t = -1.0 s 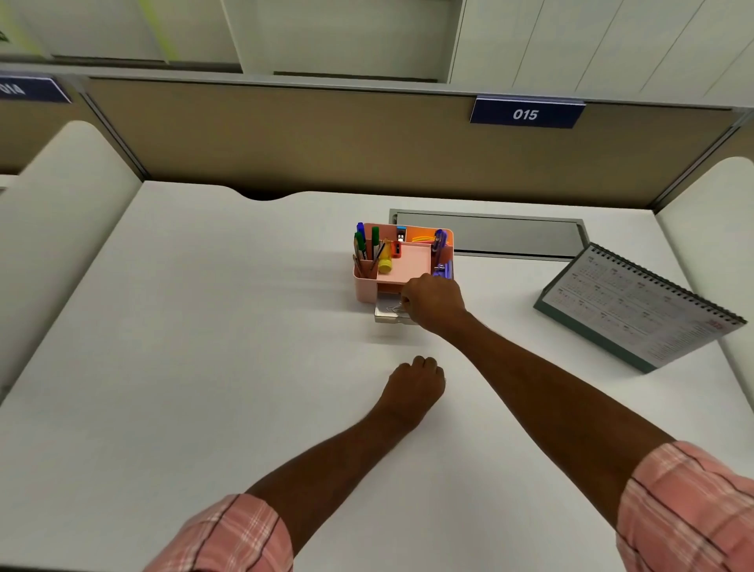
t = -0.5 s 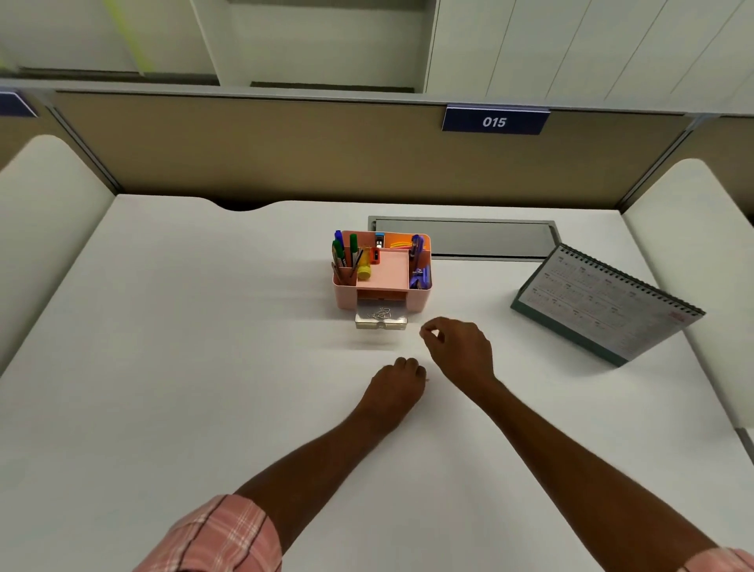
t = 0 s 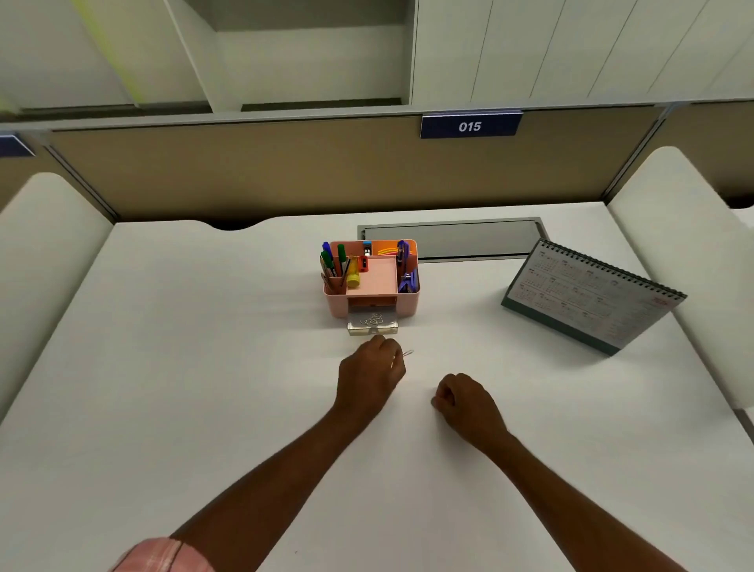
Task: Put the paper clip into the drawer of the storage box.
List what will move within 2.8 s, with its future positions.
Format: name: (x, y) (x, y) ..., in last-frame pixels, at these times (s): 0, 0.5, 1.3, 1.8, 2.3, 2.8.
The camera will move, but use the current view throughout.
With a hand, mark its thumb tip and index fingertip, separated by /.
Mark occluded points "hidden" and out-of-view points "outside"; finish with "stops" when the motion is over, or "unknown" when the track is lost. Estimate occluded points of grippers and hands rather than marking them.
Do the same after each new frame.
left hand: (394, 356)/(393, 358) (371, 306)/(366, 311) (364, 362)/(359, 346) (366, 342)/(361, 325) (368, 332)/(363, 311) (372, 332)/(367, 312)
right hand: (437, 402)/(445, 402) (438, 400)/(446, 402) (380, 382)/(380, 342) (378, 357)/(380, 317) (379, 346)/(382, 307) (379, 348)/(381, 308)

